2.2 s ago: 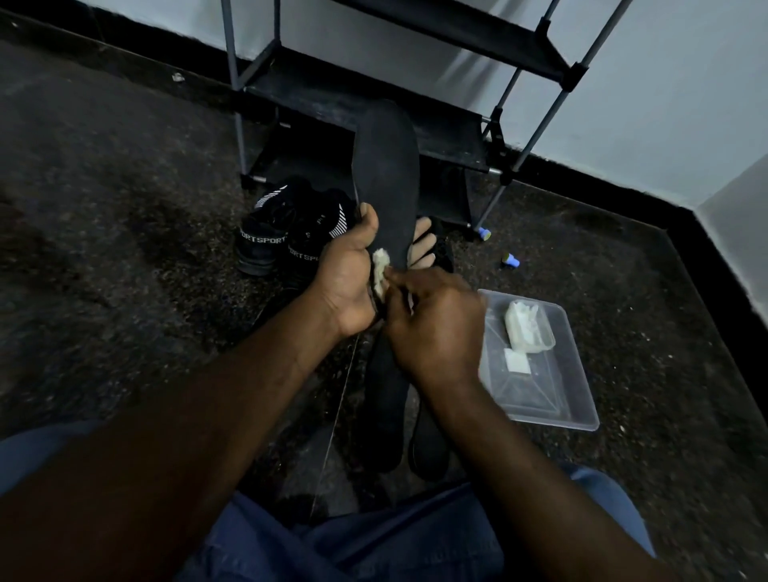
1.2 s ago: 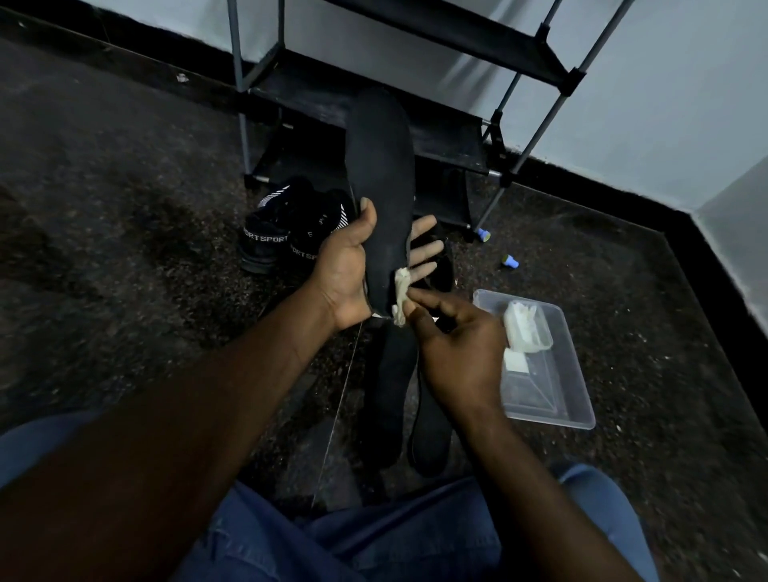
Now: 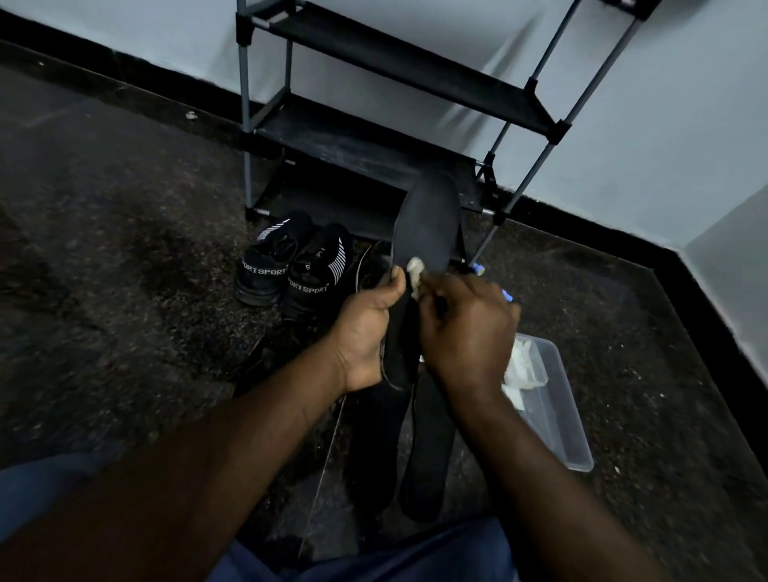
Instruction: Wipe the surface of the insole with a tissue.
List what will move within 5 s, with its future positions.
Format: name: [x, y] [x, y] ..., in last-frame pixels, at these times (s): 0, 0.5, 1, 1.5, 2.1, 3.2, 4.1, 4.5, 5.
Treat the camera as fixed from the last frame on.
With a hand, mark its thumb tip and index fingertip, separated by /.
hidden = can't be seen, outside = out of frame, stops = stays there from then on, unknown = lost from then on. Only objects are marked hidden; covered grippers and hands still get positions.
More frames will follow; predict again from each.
plain black insole: [415, 266] [406, 263] [406, 252] [394, 251] [398, 237] [392, 245] [374, 267] [361, 347] [330, 418]
crumpled white tissue: [415, 276] [378, 310] [385, 287] [371, 312] [410, 250] [393, 285] [417, 322] [394, 367] [381, 393]
left hand: [406, 270]/[435, 278] [370, 254]/[433, 268] [367, 248]/[433, 276] [359, 244]/[417, 265] [384, 248]/[414, 256] [373, 256]/[412, 266] [368, 275]/[383, 277] [349, 354]/[352, 346] [324, 420]/[315, 415]
right hand: [430, 296]/[429, 286] [385, 338]/[372, 303] [390, 314]/[375, 302] [378, 328]/[368, 312] [422, 261]/[418, 260] [408, 298]/[402, 283] [415, 341]/[404, 323] [399, 386]/[387, 368] [390, 405]/[383, 393]

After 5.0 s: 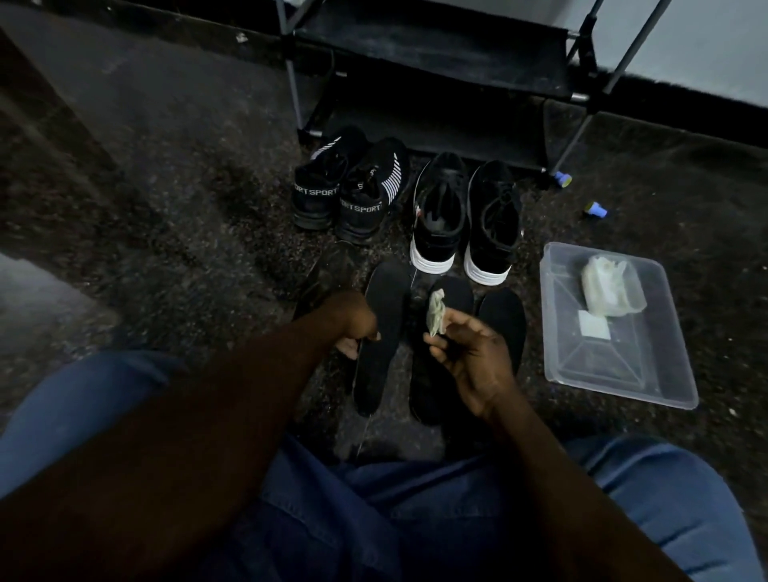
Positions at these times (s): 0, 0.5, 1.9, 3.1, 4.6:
plain black insole: [380, 334] [361, 346] stops
scuffed insole with grey edge: [322, 286] [322, 303] [365, 253] [381, 256] [379, 261]
crumpled white tissue: [436, 312] [419, 316] [404, 239] [373, 131] [391, 135]
left hand: [379, 338]/[372, 334] [342, 284]/[310, 250] [363, 143]/[405, 178] [354, 119]/[409, 135] [350, 110]/[423, 154]
right hand: [445, 325]/[437, 312] [428, 327]/[419, 317] [418, 255]/[405, 246] [383, 154]/[382, 123] [404, 146]/[400, 141]

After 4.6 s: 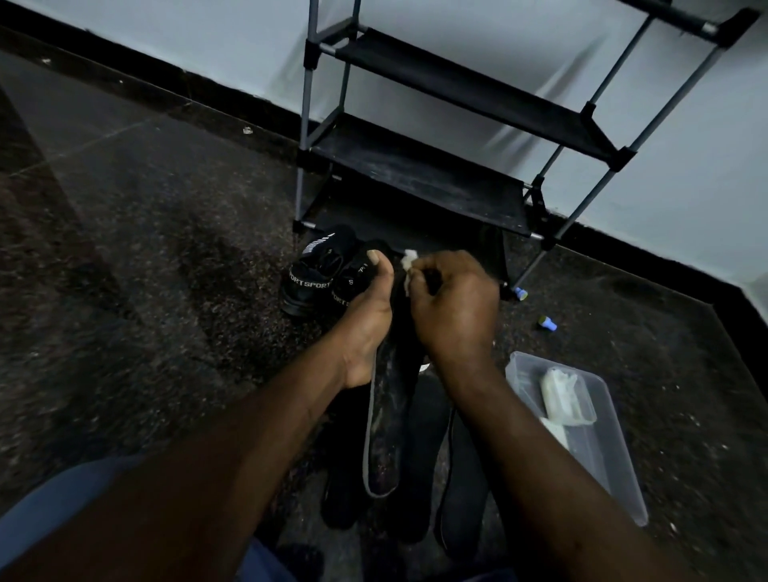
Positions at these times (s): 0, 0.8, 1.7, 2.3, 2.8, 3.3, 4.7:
crumpled white tissue: [408, 266] [422, 261] [418, 268] [401, 270] [425, 272] [423, 291] [422, 256]
left hand: [380, 246]/[430, 282] [376, 240]/[435, 285] [375, 237]/[438, 279] [373, 240]/[438, 281] [385, 238]/[439, 278] [379, 253]/[434, 287] [402, 255]/[437, 289]
right hand: [418, 277]/[416, 273] [432, 267]/[426, 265] [426, 277]/[424, 275] [411, 280]/[407, 274] [434, 274]/[434, 271] [437, 303]/[431, 287] [432, 263]/[425, 258]

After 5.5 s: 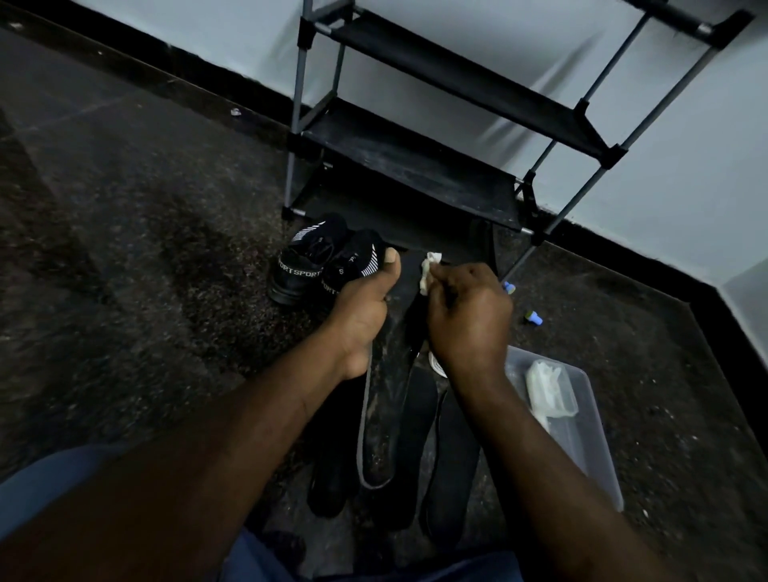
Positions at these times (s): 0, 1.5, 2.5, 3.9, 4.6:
scuffed insole with grey edge: [391, 367] [408, 371] [402, 374] [409, 374] [402, 372]
crumpled white tissue: [428, 270] [417, 279] [396, 272] [413, 280] [410, 273]
left hand: [400, 246]/[422, 278] [392, 257]/[418, 278] [386, 262]/[412, 277] [396, 270]/[416, 278] [390, 267]/[413, 275]
right hand: [441, 283]/[433, 270] [431, 285]/[422, 274] [410, 279]/[404, 271] [422, 293]/[418, 287] [416, 288]/[411, 281]

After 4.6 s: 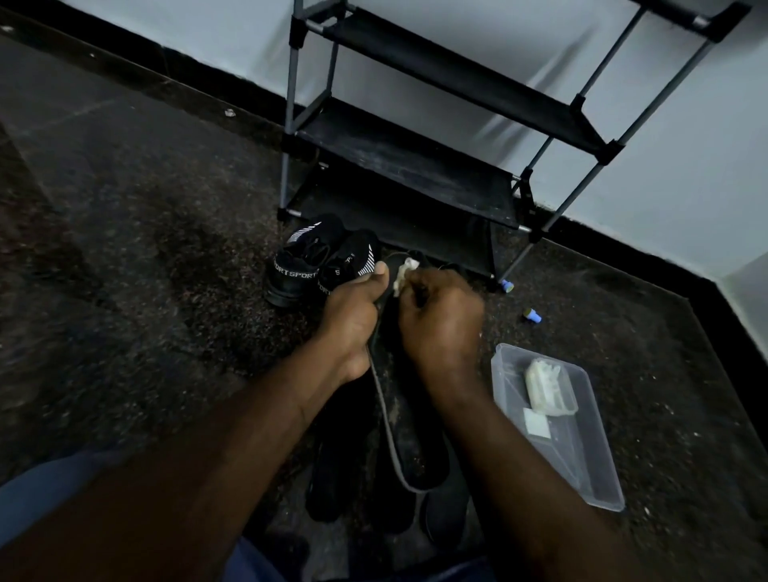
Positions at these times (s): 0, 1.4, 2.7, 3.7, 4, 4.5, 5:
scuffed insole with grey edge: [398, 374] [401, 383] [395, 370] [427, 273] [405, 273] [401, 273] [394, 270]
crumpled white tissue: [404, 274] [396, 266] [416, 324] [401, 287] [383, 304] [378, 304] [373, 322]
left hand: [385, 269]/[408, 275] [390, 277]/[407, 275] [388, 264]/[406, 281] [404, 279]/[435, 299] [377, 265]/[423, 295] [373, 257]/[417, 288] [370, 256]/[412, 281]
right hand: [411, 290]/[406, 282] [403, 282]/[399, 277] [418, 333]/[415, 323] [412, 288]/[409, 281] [383, 322]/[369, 307] [385, 312]/[368, 299] [381, 329]/[362, 317]

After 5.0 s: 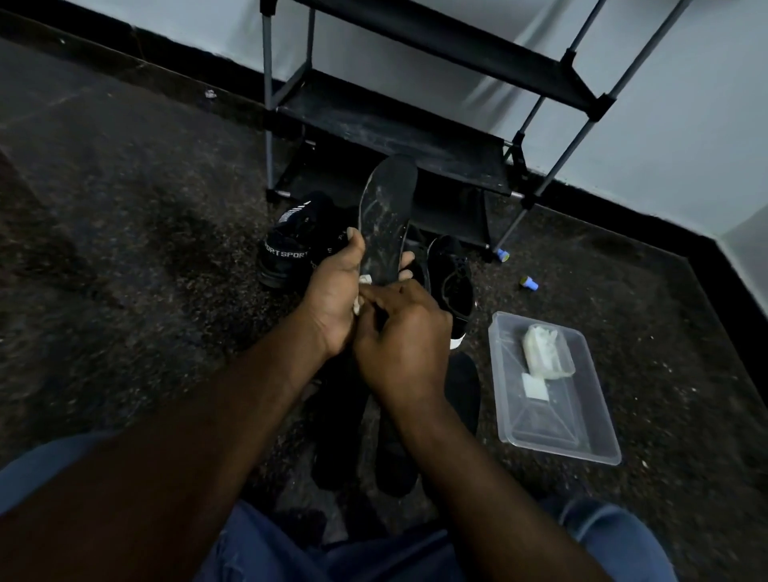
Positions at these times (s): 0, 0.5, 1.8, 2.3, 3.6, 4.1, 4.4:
scuffed insole with grey edge: [382, 240] [373, 239] [365, 230] [369, 230] [389, 234] [393, 234] [375, 228]
crumpled white tissue: [361, 292] [360, 304] [363, 302] [371, 300] [401, 268] [397, 279] [383, 298]
left hand: [356, 228]/[401, 251] [350, 223]/[404, 250] [334, 215]/[397, 241] [340, 214]/[400, 242] [368, 234]/[434, 262] [361, 229]/[432, 257] [344, 224]/[398, 233]
right hand: [369, 297]/[351, 288] [371, 322]/[359, 301] [373, 317]/[366, 303] [380, 315]/[373, 303] [409, 282]/[401, 269] [408, 288]/[397, 277] [398, 311]/[385, 292]

